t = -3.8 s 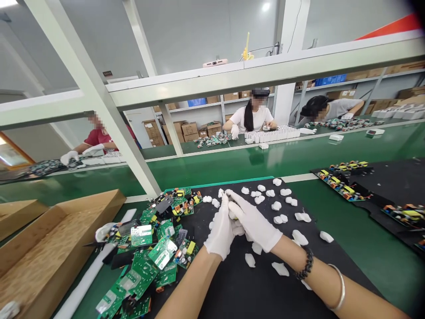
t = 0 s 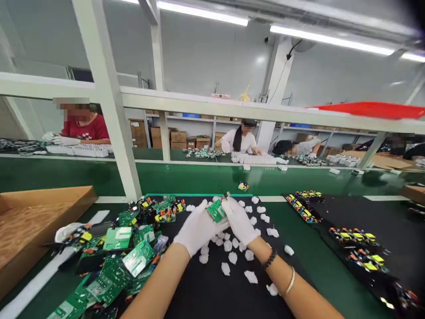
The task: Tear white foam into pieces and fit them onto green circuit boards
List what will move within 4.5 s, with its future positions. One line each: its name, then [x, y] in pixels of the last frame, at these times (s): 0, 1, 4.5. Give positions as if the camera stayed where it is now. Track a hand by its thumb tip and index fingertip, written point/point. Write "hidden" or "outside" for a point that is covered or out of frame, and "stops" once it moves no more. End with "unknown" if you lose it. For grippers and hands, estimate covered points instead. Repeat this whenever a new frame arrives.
green circuit board with yellow transformer: [216, 211] [212, 218] [220, 225]
left hand: [212, 211]/[218, 203] [210, 201]/[216, 200] [224, 212]/[224, 208]

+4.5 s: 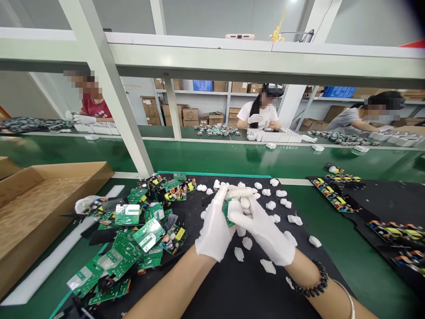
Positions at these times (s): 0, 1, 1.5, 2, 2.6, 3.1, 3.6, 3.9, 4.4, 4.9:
right hand: [231, 212]/[229, 198] [237, 205]/[233, 203] [233, 213]/[224, 203] [232, 214]/[225, 200] [237, 208]/[226, 196] [236, 212]/[224, 198] [235, 207]/[226, 202] [234, 210]/[222, 199] [238, 203]/[224, 200] [230, 216]/[222, 199]

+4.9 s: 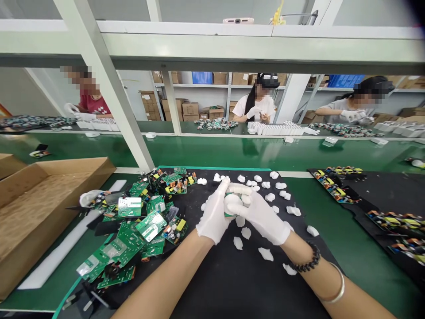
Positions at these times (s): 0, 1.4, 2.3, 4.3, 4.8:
green circuit board with yellow transformer: [232, 206] [219, 183] [205, 179] [225, 188] [229, 193]
white foam piece: hidden hidden [247, 190] [238, 187] [233, 190]
left hand: [229, 180]/[232, 183] [222, 175]/[215, 184] [204, 168]/[210, 158] unknown
right hand: [228, 207]/[220, 191] [247, 200]/[240, 194] [246, 192]/[241, 185] [239, 188]/[233, 179] [233, 197]/[232, 191]

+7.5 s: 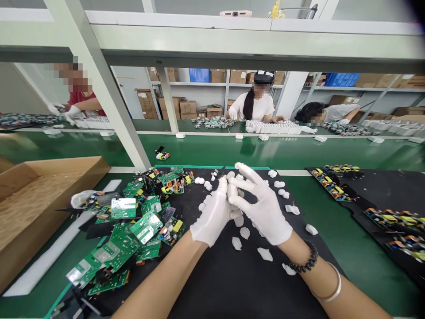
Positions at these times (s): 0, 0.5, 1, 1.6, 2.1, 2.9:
green circuit board with yellow transformer: [230, 195] [231, 199] [233, 195] [234, 199] [239, 201] [237, 198]
white foam piece: [232, 191] [232, 192] [229, 191] [232, 194] [239, 197] [231, 195]
right hand: [233, 197]/[229, 181] [238, 198]/[228, 197] [243, 196]/[234, 180] [233, 197]/[226, 177] [236, 190]/[228, 181] [242, 180]/[230, 180]

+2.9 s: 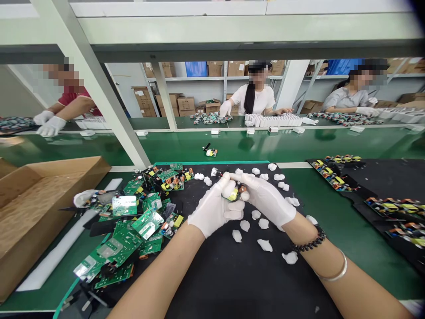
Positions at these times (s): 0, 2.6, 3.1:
white foam piece: [228, 189] [238, 189] [235, 188]
right hand: [239, 174]/[227, 174] [232, 191]/[230, 165] [227, 201]/[225, 169]

